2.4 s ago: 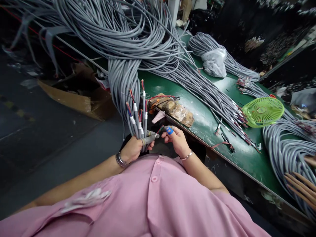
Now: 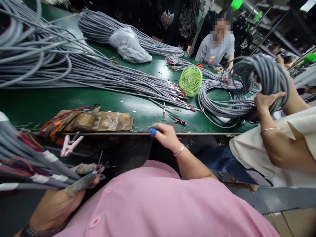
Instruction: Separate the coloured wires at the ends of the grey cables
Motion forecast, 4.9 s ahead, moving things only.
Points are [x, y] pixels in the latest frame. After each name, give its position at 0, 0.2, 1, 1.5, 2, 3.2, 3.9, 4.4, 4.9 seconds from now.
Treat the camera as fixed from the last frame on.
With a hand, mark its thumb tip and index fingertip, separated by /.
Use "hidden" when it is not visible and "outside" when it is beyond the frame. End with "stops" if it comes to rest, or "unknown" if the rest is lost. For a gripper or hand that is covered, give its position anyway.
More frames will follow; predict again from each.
bunch of grey cables with coloured wire ends: [43, 168] [42, 168] [33, 173] [42, 178] [49, 177] [39, 183] [49, 174] [20, 171] [4, 172]
small black tool with red strap: [178, 120] [176, 119] [169, 123] [109, 171] [104, 174] [86, 186] [93, 177] [155, 116] [152, 123]
right hand: [152, 131]/[148, 130] [175, 120]/[176, 115] [170, 124]/[171, 123] [118, 161]/[120, 165] [113, 168]/[115, 172] [93, 192]/[102, 188] [99, 175]/[109, 176] [159, 119]/[164, 110] [90, 183]/[103, 174]

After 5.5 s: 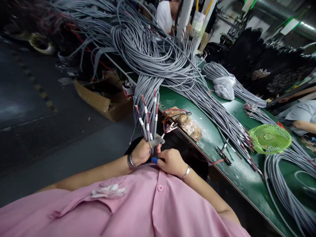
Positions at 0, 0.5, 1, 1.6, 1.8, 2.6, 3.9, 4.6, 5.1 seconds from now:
bunch of grey cables with coloured wire ends: [149, 129] [152, 135] [155, 134] [151, 132] [151, 131] [156, 136] [155, 127] [154, 124] [152, 126]
left hand: [160, 140]/[161, 144] [163, 149]/[161, 154] [165, 149]/[163, 152] [162, 144]/[162, 145] [162, 145]/[161, 144] [164, 150]/[161, 152] [165, 142]/[163, 143] [164, 138]/[163, 139] [163, 140]/[162, 141]
right hand: [157, 161]/[162, 164] [166, 144]/[167, 145] [167, 144]/[168, 145] [166, 147]/[168, 149] [165, 150]/[165, 153] [167, 145]/[169, 147] [179, 129]/[170, 135] [177, 124]/[171, 128] [179, 125]/[170, 128]

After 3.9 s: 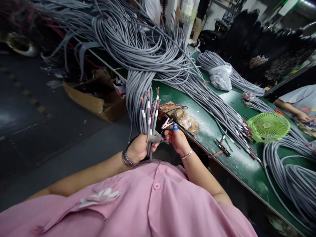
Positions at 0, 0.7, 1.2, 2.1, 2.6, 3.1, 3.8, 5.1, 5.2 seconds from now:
bunch of grey cables with coloured wire ends: [149, 124] [148, 121] [146, 123] [146, 122] [143, 124] [144, 123] [140, 125] [143, 128] [145, 129]
left hand: [161, 138]/[159, 140] [160, 135]/[159, 136] [158, 136]/[158, 138] [159, 134]/[158, 136] [156, 136]/[155, 136] [158, 132]/[157, 134] [154, 134]/[154, 134] [157, 140]/[156, 139] [158, 141]/[156, 140]
right hand: [175, 124]/[166, 131] [172, 119]/[167, 124] [174, 120]/[165, 124] [172, 118]/[166, 121] [173, 120]/[166, 123] [171, 119]/[167, 122] [172, 122]/[166, 123] [166, 133]/[166, 138] [165, 135]/[166, 139]

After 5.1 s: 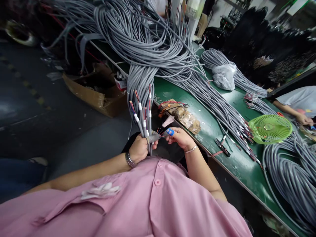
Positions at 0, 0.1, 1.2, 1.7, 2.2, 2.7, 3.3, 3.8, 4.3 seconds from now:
bunch of grey cables with coloured wire ends: [144, 125] [146, 126] [147, 126] [146, 126] [144, 123] [148, 120] [147, 120] stops
right hand: [168, 131]/[167, 136] [166, 133]/[167, 137] [160, 136]/[163, 137] [163, 134]/[163, 136] [176, 120]/[169, 126] [175, 117]/[168, 120] [177, 117]/[168, 121] [173, 118]/[167, 121] [176, 119]/[166, 123]

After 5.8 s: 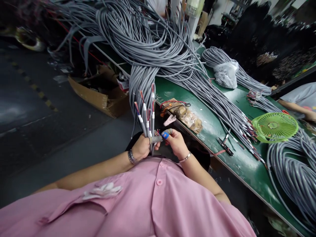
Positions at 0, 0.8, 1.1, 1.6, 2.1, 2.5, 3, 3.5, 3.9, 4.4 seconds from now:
bunch of grey cables with coloured wire ends: [147, 125] [144, 122] [149, 124] [146, 124] [145, 124] [148, 125] [145, 123] [150, 117] stops
left hand: [161, 139]/[159, 141] [158, 134]/[158, 135] [160, 138]/[159, 140] [160, 137]/[157, 140] [159, 136]/[157, 138] [160, 138]/[158, 140] [158, 136]/[157, 137] [160, 131]/[161, 133] stops
right hand: [163, 134]/[164, 136] [164, 135]/[167, 136] [164, 132]/[166, 135] [164, 133]/[165, 136] [164, 134]/[165, 136] [161, 132]/[162, 133] [177, 122]/[170, 126] [175, 118]/[169, 124] [177, 119]/[173, 123] [176, 116]/[169, 119]

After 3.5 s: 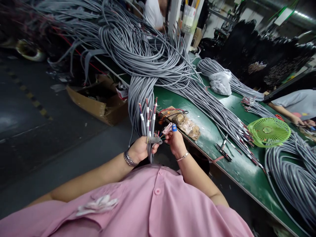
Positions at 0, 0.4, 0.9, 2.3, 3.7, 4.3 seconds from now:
bunch of grey cables with coloured wire ends: [148, 126] [149, 125] [150, 125] [147, 127] [144, 128] [141, 129]

